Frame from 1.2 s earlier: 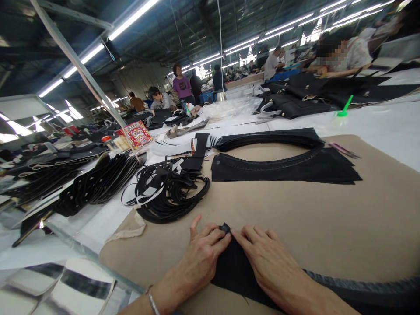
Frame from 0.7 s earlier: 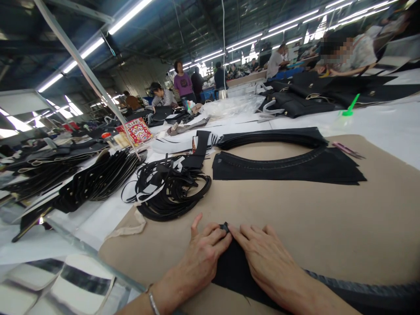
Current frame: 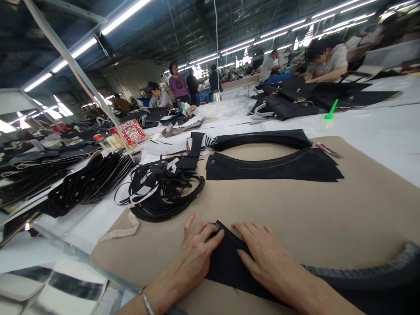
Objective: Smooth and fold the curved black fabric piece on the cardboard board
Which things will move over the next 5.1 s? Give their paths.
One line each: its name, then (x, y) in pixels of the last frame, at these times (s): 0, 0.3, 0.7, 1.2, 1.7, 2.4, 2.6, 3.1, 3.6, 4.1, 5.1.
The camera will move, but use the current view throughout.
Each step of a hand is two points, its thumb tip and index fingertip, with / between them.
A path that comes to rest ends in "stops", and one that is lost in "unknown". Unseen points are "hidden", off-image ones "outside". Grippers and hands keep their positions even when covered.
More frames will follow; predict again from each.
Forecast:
curved black fabric piece: (295, 290) (301, 290) (309, 291) (311, 293) (318, 297) (324, 301) (323, 302) (301, 309) (307, 314) outside (292, 314)
left hand: (209, 242)/(227, 234) (214, 234)/(227, 233) (237, 239)/(251, 239) (238, 248)/(256, 248) (236, 256)/(260, 253) (256, 273)/(276, 263) (256, 275)/(275, 265) (245, 269)/(262, 268) (261, 296)/(282, 282) (260, 296)/(287, 285) (275, 291)/(294, 291)
right hand: (244, 249)/(233, 228) (247, 249)/(241, 244) (254, 253)/(249, 247) (265, 259)/(258, 256) (282, 268)/(274, 273) (294, 274)/(293, 285) (305, 278)/(305, 294) (292, 287)/(280, 294) (308, 298)/(302, 307) (340, 312)/outside (318, 309)/outside

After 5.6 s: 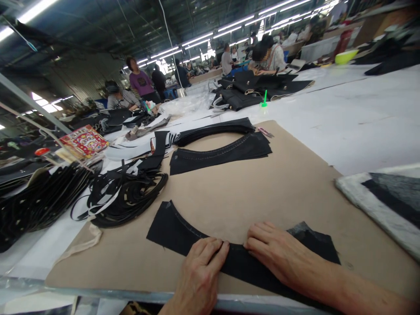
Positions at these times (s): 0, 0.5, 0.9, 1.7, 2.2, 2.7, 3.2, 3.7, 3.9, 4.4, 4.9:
curved black fabric piece: (226, 261) (225, 259) (223, 261) (225, 260) (224, 258) (225, 257) (224, 256) (223, 255) (224, 254) (224, 251) (224, 249)
left hand: (215, 260)/(231, 244) (234, 254)/(250, 241) (241, 252)/(257, 258) (239, 268)/(263, 250) (265, 270)/(281, 248) (265, 265)/(282, 245) (277, 255)/(296, 252) (277, 260)/(296, 243) (279, 260)/(298, 243) (284, 257)/(303, 241) (286, 254)/(306, 240)
right hand: (255, 250)/(253, 260) (257, 254)/(255, 251) (266, 252)/(266, 259) (290, 250)/(290, 261) (296, 254)/(288, 259) (304, 249)/(285, 235) (305, 248)/(303, 250) (316, 246)/(314, 252) (321, 247)/(314, 252) (336, 248)/(317, 249) (350, 242)/(319, 238)

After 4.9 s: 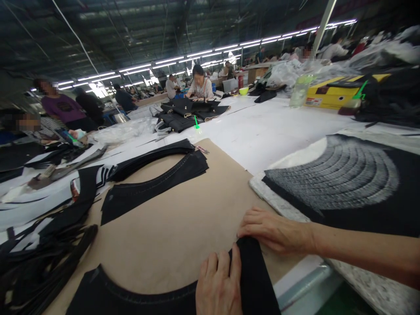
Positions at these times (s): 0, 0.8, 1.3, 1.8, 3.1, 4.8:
curved black fabric piece: (159, 306) (160, 307) (163, 304) (162, 313) outside (161, 188)
left hand: (224, 269)/(235, 246) (229, 262)/(240, 236) (233, 259)/(239, 233) (216, 258)/(229, 226) outside/(150, 305) (185, 200)/(191, 193)
right hand: (256, 235)/(239, 241) (260, 244)/(249, 244) (264, 246)/(250, 245) (267, 248)/(247, 246) (238, 258)/(237, 258) (358, 221)/(339, 207)

